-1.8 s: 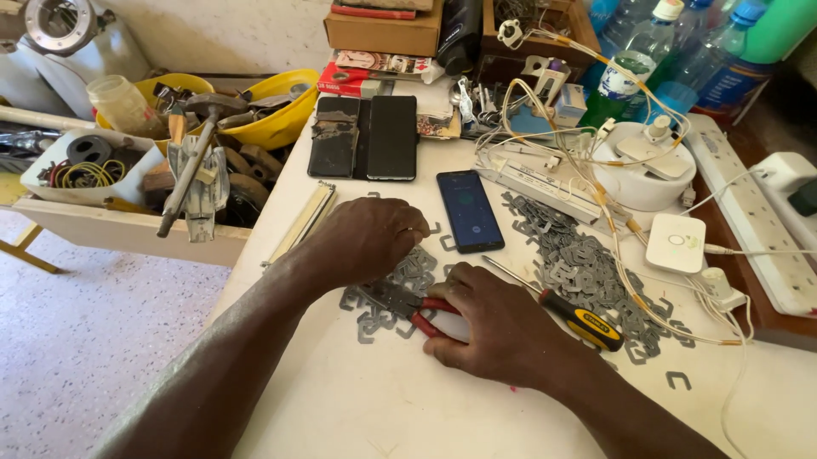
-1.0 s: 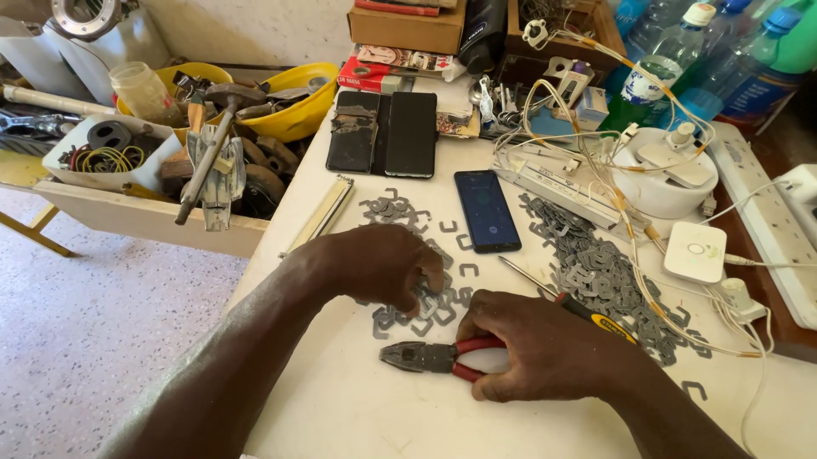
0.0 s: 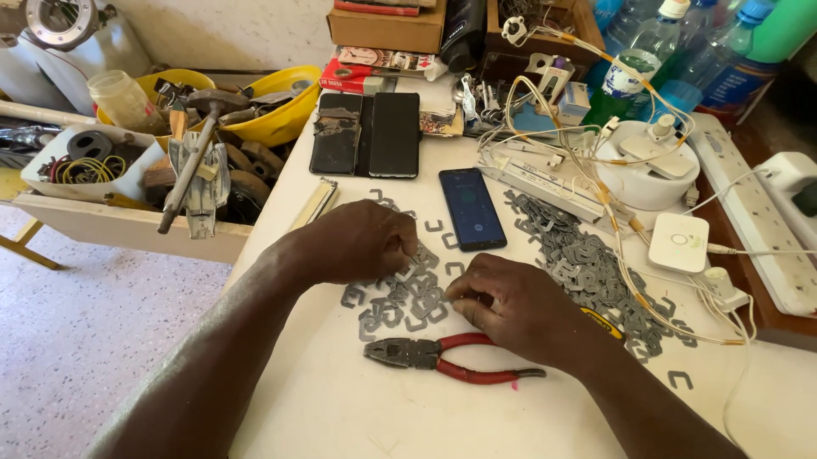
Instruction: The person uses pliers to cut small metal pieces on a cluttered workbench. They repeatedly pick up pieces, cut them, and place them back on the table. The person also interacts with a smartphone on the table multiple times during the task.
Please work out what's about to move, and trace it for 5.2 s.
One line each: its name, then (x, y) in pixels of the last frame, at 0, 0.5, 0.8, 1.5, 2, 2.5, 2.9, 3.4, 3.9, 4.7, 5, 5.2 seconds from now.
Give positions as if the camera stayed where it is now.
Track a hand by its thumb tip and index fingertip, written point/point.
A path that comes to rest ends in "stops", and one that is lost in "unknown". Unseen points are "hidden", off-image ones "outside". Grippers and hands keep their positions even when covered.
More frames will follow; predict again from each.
red-handled pliers: (446, 356) (446, 356) (445, 357) (454, 364) (480, 252) (453, 274) (451, 280) (443, 277) stops
small grey C-shaped metal piece: hidden hidden hidden (415, 210) (406, 194) (396, 205) (393, 221) (391, 212) (394, 213) stops
left hand: (400, 260)/(406, 257) (412, 327)/(429, 307) (409, 314)/(415, 308) (415, 235)/(424, 199) (407, 222)/(419, 186) (394, 228)/(411, 197) (392, 248)/(411, 221) (393, 235)/(410, 210) (397, 237)/(414, 208) (399, 234)/(415, 202) (401, 239)/(414, 206) (403, 234)/(419, 201)
right hand: (456, 303)/(452, 298) (468, 297)/(467, 293) (477, 403)/(474, 343) (484, 389)/(492, 383) (503, 283)/(465, 286) (481, 301)/(440, 309) (469, 306)/(440, 318) (455, 301)/(426, 304) (441, 307)/(440, 315) (442, 307)/(430, 329) (439, 300)/(424, 312) (437, 301)/(420, 301)

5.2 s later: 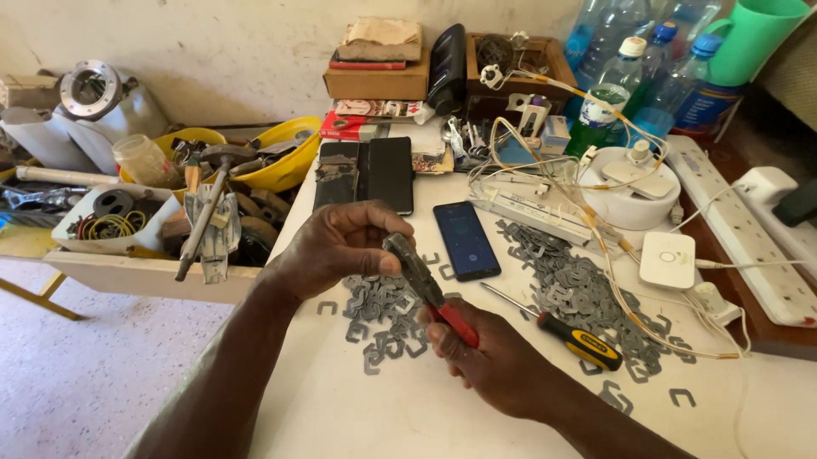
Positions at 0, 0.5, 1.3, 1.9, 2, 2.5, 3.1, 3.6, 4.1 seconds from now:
red-handled pliers: (437, 303) (437, 302) (443, 348) stops
small grey C-shaped metal piece: (388, 244) (388, 245) (404, 250) (434, 274) (443, 278) (452, 283) (462, 282) (461, 277) (458, 273)
left hand: (395, 267)/(407, 236) (395, 271)/(407, 238) (406, 274)/(416, 241) (439, 286)/(452, 260) (447, 292)/(464, 248) (442, 295)/(469, 244) (459, 294)/(467, 278) (457, 283)/(459, 275) (456, 279)/(453, 271)
right hand: (431, 326)/(417, 328) (435, 324)/(420, 329) (444, 389)/(446, 336) (439, 362)/(444, 334) (444, 340)/(460, 338) (463, 294)/(468, 283) (470, 291)/(477, 286) (476, 278)/(482, 271) (475, 282)/(473, 266)

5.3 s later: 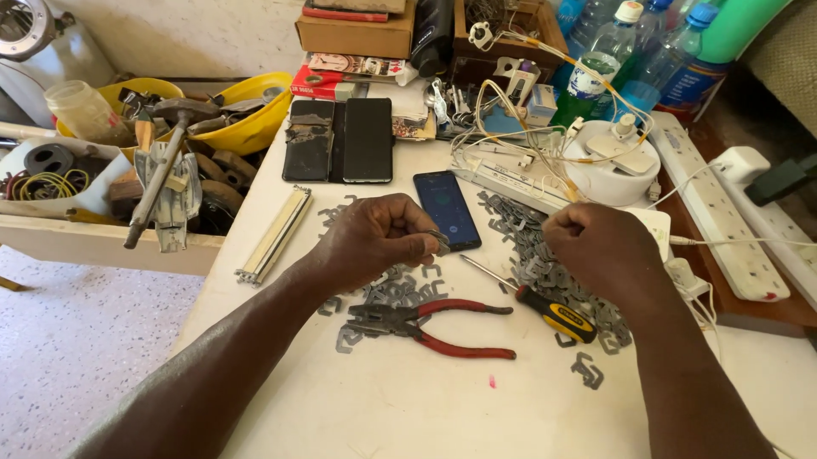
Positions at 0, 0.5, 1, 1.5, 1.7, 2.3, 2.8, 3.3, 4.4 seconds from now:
small grey C-shaped metal piece: (438, 238) (444, 243) (447, 245) (446, 247) (443, 246) (447, 256) (446, 248) (437, 258) (428, 263)
left hand: (437, 245)/(432, 236) (448, 253)/(444, 236) (442, 254)/(441, 239) (442, 261)/(439, 245) (444, 258)/(439, 241) (449, 274)/(441, 254) (446, 265)/(443, 248) (431, 266)/(424, 268) (418, 263)/(417, 261)
right hand: (550, 235)/(547, 236) (451, 271)/(454, 269) (457, 267)/(462, 258) (457, 263)/(461, 246) (458, 261)/(459, 248) (458, 253)/(454, 242) (457, 259)/(456, 241) (452, 277)/(443, 260) (436, 280)/(448, 261)

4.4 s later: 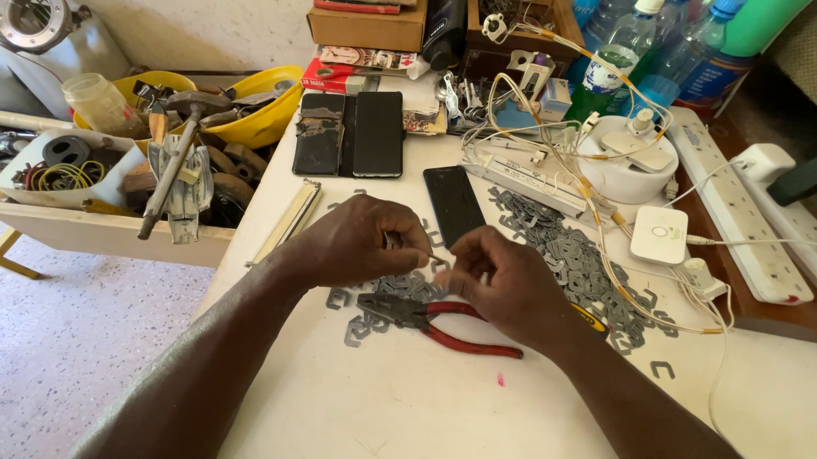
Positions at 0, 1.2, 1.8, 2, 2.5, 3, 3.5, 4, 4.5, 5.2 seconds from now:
red-handled pliers: (431, 319) (446, 249) (438, 268) (436, 271) (431, 275) (429, 273) (431, 267) stops
small grey C-shaped metal piece: (435, 260) (384, 182) (382, 204) (382, 214) (379, 216) (380, 211) (380, 201) (380, 190) (375, 203) (383, 196)
left hand: (425, 260)/(424, 259) (382, 193)/(362, 193) (383, 226)/(368, 212) (380, 240)/(359, 225) (381, 242)/(354, 225) (383, 235)/(361, 218) (376, 230)/(393, 190) (373, 208)/(393, 174) (376, 223)/(400, 186) (383, 213)/(402, 169)
right hand: (443, 278)/(456, 259) (457, 270)/(433, 287) (444, 285)/(434, 298) (450, 289)/(427, 294) (441, 292)/(424, 305) (425, 294)/(418, 314) (428, 289)/(427, 313) (431, 291)/(411, 296) (435, 289)/(416, 304) (430, 290)/(413, 296)

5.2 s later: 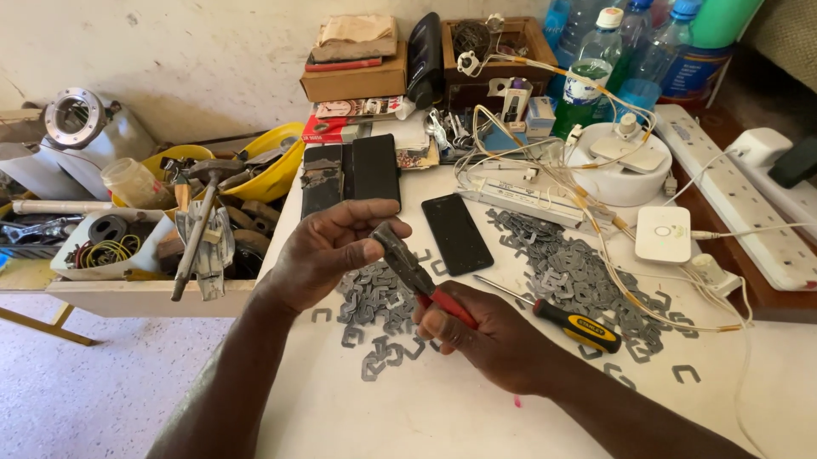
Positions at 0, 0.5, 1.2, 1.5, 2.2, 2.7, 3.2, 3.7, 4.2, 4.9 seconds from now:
red-handled pliers: (428, 293) (424, 309) (437, 291) (445, 281) (428, 374) stops
small grey C-shaped metal piece: (378, 235) (370, 255) (384, 236) (391, 227) (385, 238) (432, 270) (448, 268) (453, 273) (454, 273) hidden
left hand: (378, 251)/(393, 208) (371, 273)/(397, 232) (374, 247)/(390, 236) (386, 233)/(397, 218) (377, 231)/(386, 232) (425, 265)/(434, 261) (438, 273)/(448, 263) (441, 287)/(449, 270) (445, 291)/(446, 277) (425, 330)/(436, 307)
right hand: (428, 318)/(417, 324) (431, 328)/(415, 339) (424, 315)/(440, 324) (436, 304)/(438, 305) (427, 418)/(440, 384) (454, 295)/(457, 281) (464, 281)/(458, 256) (468, 268)/(458, 260) (471, 277)/(465, 270) (542, 250)/(542, 257)

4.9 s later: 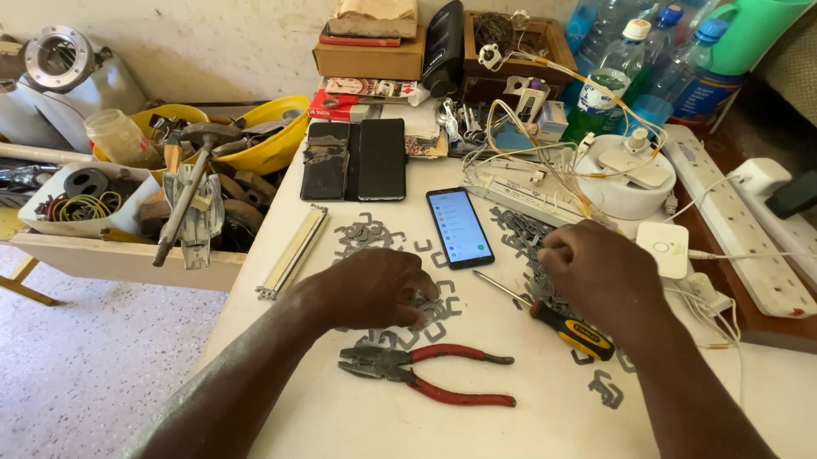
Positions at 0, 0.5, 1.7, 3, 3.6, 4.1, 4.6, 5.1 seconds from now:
red-handled pliers: (417, 368) (417, 368) (445, 320) (449, 280) (432, 289) (434, 290) (433, 312) (430, 318)
small grey C-shaped metal piece: hidden hidden (399, 206) (390, 232) (376, 229) (372, 220) (366, 262) (359, 270)
left hand: (422, 321)/(434, 299) (413, 297)/(417, 301) (390, 206)/(411, 194) (382, 232)/(405, 222) (380, 247)/(391, 228) (378, 241)/(376, 217) (367, 284)/(363, 265) (362, 294)/(364, 280)
right hand: (549, 251)/(546, 259) (436, 369)/(463, 348) (455, 343)/(442, 338) (463, 306)/(448, 306) (440, 318)/(424, 311) (448, 318)/(428, 306) (446, 333)/(439, 334) (443, 339)/(434, 340)

